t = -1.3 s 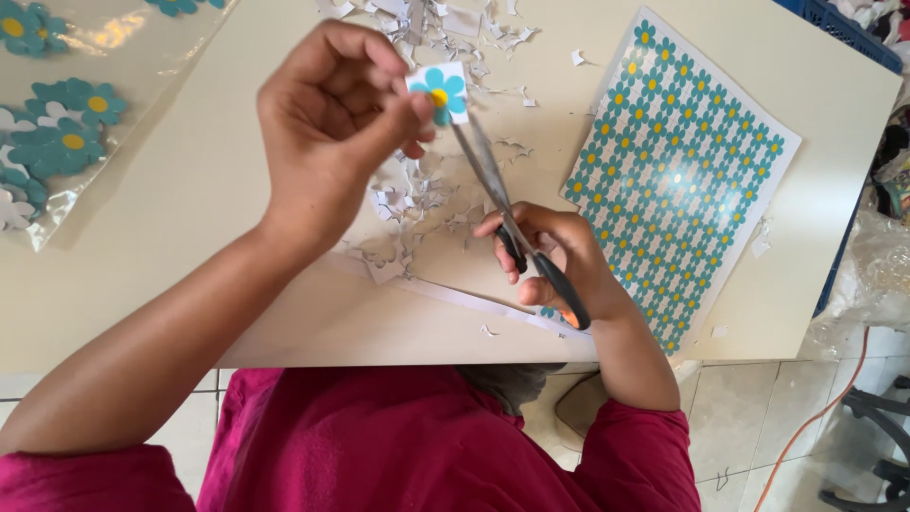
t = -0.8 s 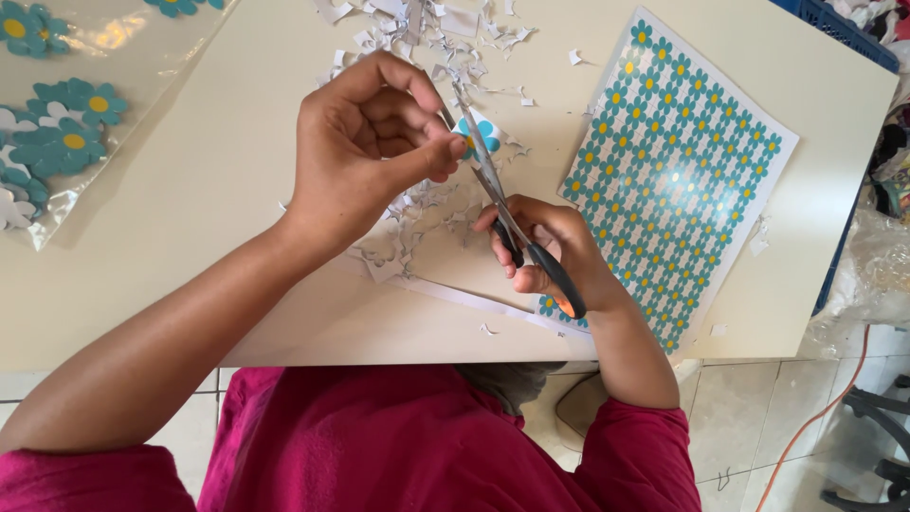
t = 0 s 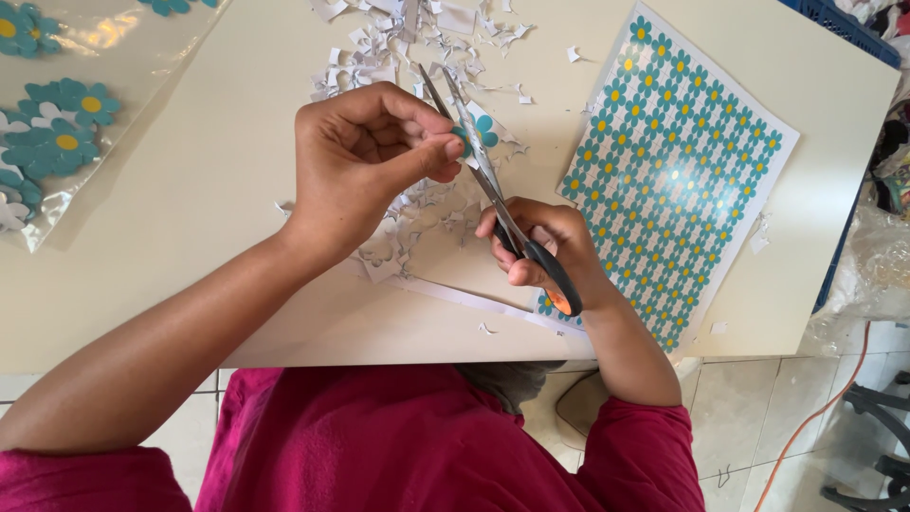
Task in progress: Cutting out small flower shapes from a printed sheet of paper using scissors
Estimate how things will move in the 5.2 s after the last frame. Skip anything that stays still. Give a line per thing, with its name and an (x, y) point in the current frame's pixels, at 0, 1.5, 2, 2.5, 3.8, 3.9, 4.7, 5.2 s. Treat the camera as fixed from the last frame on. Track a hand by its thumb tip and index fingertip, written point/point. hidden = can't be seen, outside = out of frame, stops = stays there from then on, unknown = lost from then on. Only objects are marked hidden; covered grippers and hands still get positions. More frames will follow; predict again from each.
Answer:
scissors with black and orange handles: (499, 206) (493, 200) (512, 195) (562, 188) (497, 201) (497, 203) (494, 202) (496, 196)
small teal paper flower piece: (472, 137) (470, 138) (428, 85) (494, 210) (472, 181) (472, 183) (468, 177) (467, 167)
left hand: (460, 144)/(448, 136) (463, 151)/(449, 121) (429, 104)/(415, 35) (496, 220)/(486, 204) (479, 182)/(462, 164) (479, 182)/(463, 163) (476, 177)/(470, 158) (474, 171)/(459, 136)
right hand: (509, 277)/(483, 237) (493, 273)/(473, 230) (525, 268)/(481, 218) (507, 225)/(533, 200) (496, 280)/(479, 235) (498, 282)/(481, 235) (493, 278)/(475, 234) (490, 276)/(479, 234)

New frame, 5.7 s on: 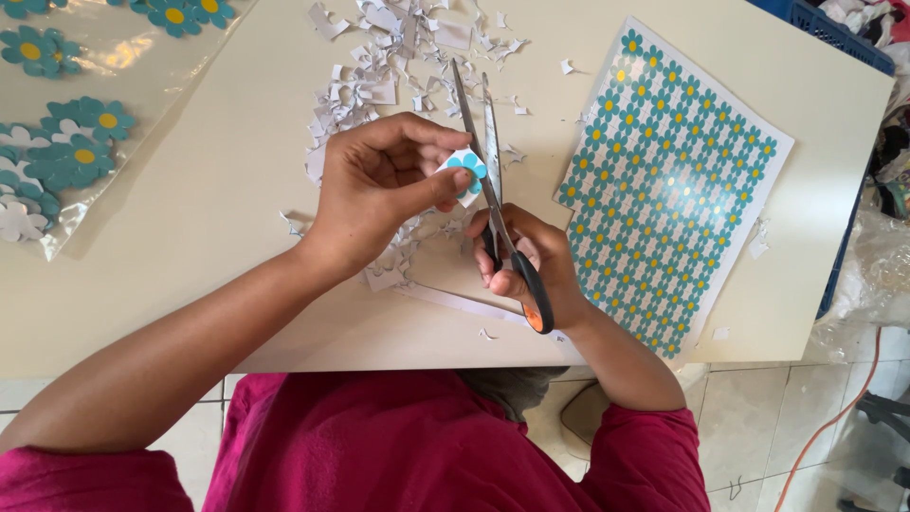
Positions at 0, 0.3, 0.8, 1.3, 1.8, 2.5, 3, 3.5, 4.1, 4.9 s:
small teal paper flower piece: (464, 175) (463, 170) (453, 159) (454, 156) (459, 153) (460, 158) (462, 156) (442, 121) (464, 159) (457, 142)
left hand: (467, 178)/(465, 144) (468, 173)/(453, 150) (455, 153)/(446, 133) (462, 156)/(445, 131) (466, 164)/(457, 124) (464, 166)/(443, 143) (463, 162)/(453, 136) (436, 123)/(422, 113) (462, 161)/(451, 139) (448, 148)/(435, 129)

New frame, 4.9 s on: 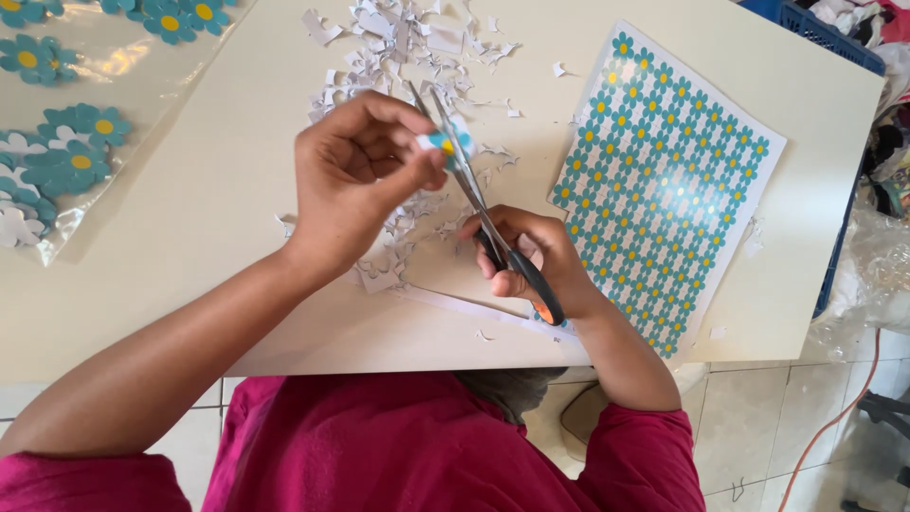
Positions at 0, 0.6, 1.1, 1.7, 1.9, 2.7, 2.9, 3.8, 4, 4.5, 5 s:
scissors with black and orange handles: (481, 212) (568, 212) (549, 220) (524, 212) (509, 208) (490, 214) (487, 213) (483, 211) stops
small teal paper flower piece: (448, 145) (478, 205) (480, 219) (486, 235) (486, 237) (457, 186) (454, 185) (458, 187) (451, 192) (453, 192) (459, 190)
left hand: (439, 152)/(426, 133) (478, 216)/(481, 185) (486, 234)/(478, 199) (486, 248)/(481, 231) (486, 250)/(480, 232) (465, 189)/(453, 159) (461, 183)/(449, 162) (462, 180)/(447, 163) (458, 181)/(443, 170) stops
right hand: (492, 286)/(465, 238) (505, 236)/(530, 207) (489, 235)/(516, 218) (491, 237)/(508, 216) (493, 238)/(505, 213) (491, 297)/(461, 235) (489, 298)/(461, 238) (491, 300)/(466, 244) (483, 296)/(463, 247) (481, 294)/(463, 246) (475, 285)/(459, 245)

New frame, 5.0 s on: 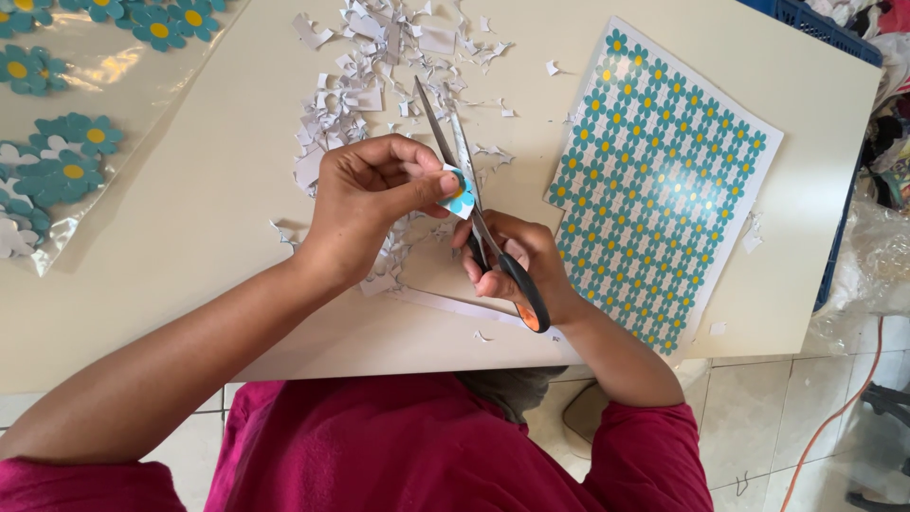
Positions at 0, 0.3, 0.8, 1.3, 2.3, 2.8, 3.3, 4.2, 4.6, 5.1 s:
small teal paper flower piece: (455, 192) (455, 196) (457, 199) (455, 196) (445, 186) (449, 180) (444, 173) (454, 166) (448, 174) (446, 171)
left hand: (456, 180)/(443, 174) (458, 184)/(443, 179) (458, 187)/(443, 184) (456, 183)/(441, 176) (452, 174)/(446, 164) (462, 192)/(441, 152) (452, 183)/(446, 148) (448, 163)/(426, 156) (444, 159)/(416, 153) (441, 152)/(407, 147)
right hand: (472, 287)/(456, 247) (475, 294)/(455, 248) (470, 296)/(453, 252) (467, 293)/(457, 251) (477, 299)/(464, 244) (471, 284)/(467, 244) (475, 288)/(468, 242) (493, 287)/(474, 245) (496, 294)/(476, 256) (496, 294)/(475, 262)

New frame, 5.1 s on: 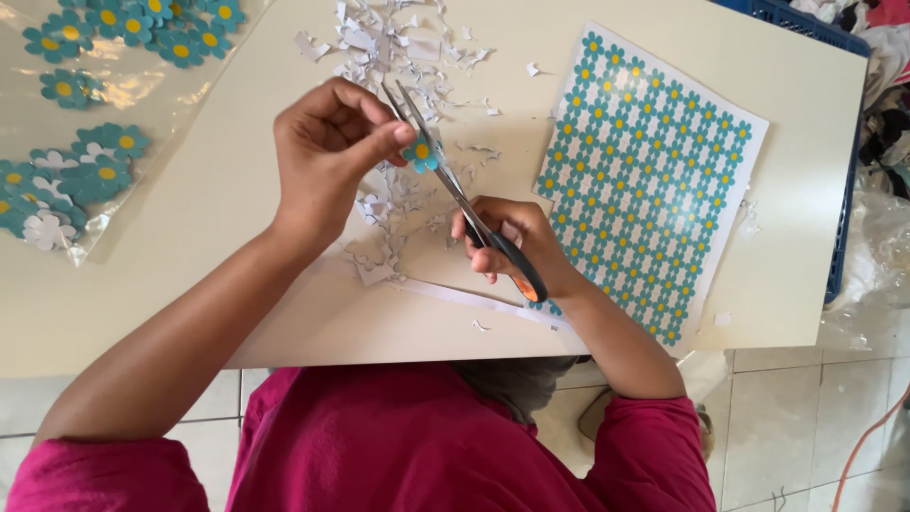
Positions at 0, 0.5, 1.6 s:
small teal paper flower piece: (422, 151) (429, 154) (437, 163)
left hand: (417, 134)/(386, 130) (431, 154)/(411, 143) (436, 171)/(424, 160)

